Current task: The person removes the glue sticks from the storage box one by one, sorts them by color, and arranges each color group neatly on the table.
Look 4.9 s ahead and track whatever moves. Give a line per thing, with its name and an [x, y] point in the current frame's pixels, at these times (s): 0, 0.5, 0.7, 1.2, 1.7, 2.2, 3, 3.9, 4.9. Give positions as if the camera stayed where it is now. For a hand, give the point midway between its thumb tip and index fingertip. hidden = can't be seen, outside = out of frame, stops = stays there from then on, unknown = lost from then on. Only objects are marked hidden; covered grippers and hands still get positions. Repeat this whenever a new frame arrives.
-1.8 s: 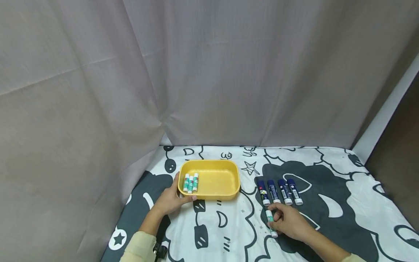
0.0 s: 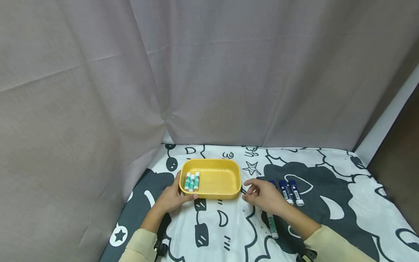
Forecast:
right hand: [249, 190] [237, 183] [233, 181] [227, 178] [220, 178] [213, 180] [208, 178] [203, 179] [209, 175]

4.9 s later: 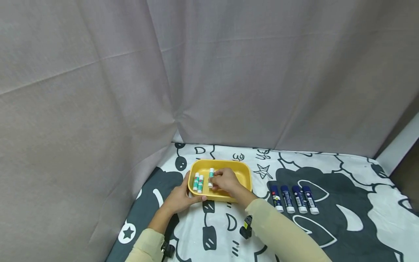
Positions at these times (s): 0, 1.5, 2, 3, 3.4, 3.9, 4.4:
green and white glue stick: [211, 178] [226, 178] [234, 181] [249, 187] [255, 191] [262, 196] [272, 202]
right hand: [218, 176] [234, 177] [241, 180] [256, 185] [263, 188] [270, 192] [279, 199]

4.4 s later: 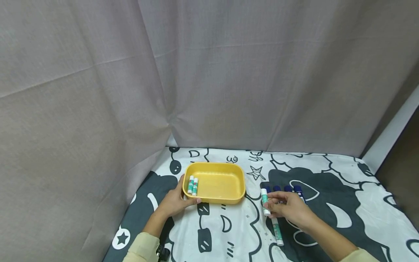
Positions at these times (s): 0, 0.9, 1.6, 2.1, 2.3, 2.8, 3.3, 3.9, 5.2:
green and white glue stick: [265, 202] [279, 220] [286, 230] stops
right hand: [272, 199] [284, 218] [293, 230] [295, 231] [295, 231] [295, 230] [293, 222] [282, 201] [242, 183]

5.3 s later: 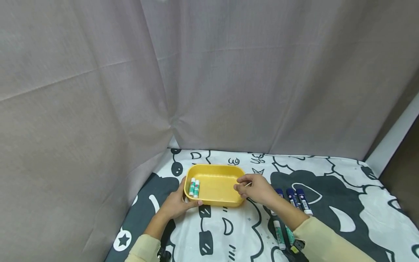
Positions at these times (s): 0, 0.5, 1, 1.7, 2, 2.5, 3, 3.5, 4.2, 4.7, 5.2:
right hand: [242, 185] [235, 186] [229, 186] [221, 187] [217, 186] [211, 187] [208, 186] [205, 185] stops

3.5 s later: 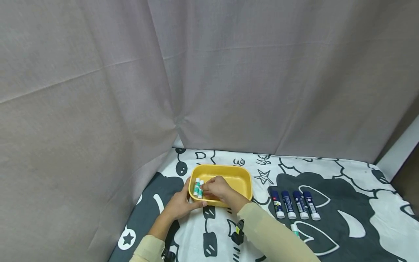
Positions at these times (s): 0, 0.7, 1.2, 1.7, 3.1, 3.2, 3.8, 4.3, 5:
green and white glue stick: [200, 189] [200, 188] [200, 187] [200, 187] [214, 184] [214, 184] [222, 183] [231, 185] [244, 188]
right hand: [210, 185] [208, 186] [207, 185] [207, 186] [221, 181] [222, 182] [230, 181] [238, 182] [252, 184]

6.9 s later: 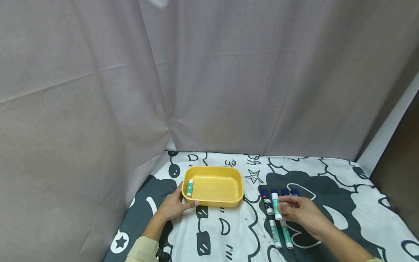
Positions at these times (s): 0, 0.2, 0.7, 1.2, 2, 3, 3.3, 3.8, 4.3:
green and white glue stick: [276, 206] [280, 210] [290, 217] [297, 228] [299, 235] stops
right hand: [283, 200] [287, 203] [296, 212] [303, 225] [306, 233] [298, 218] [287, 206] [266, 194] [252, 188]

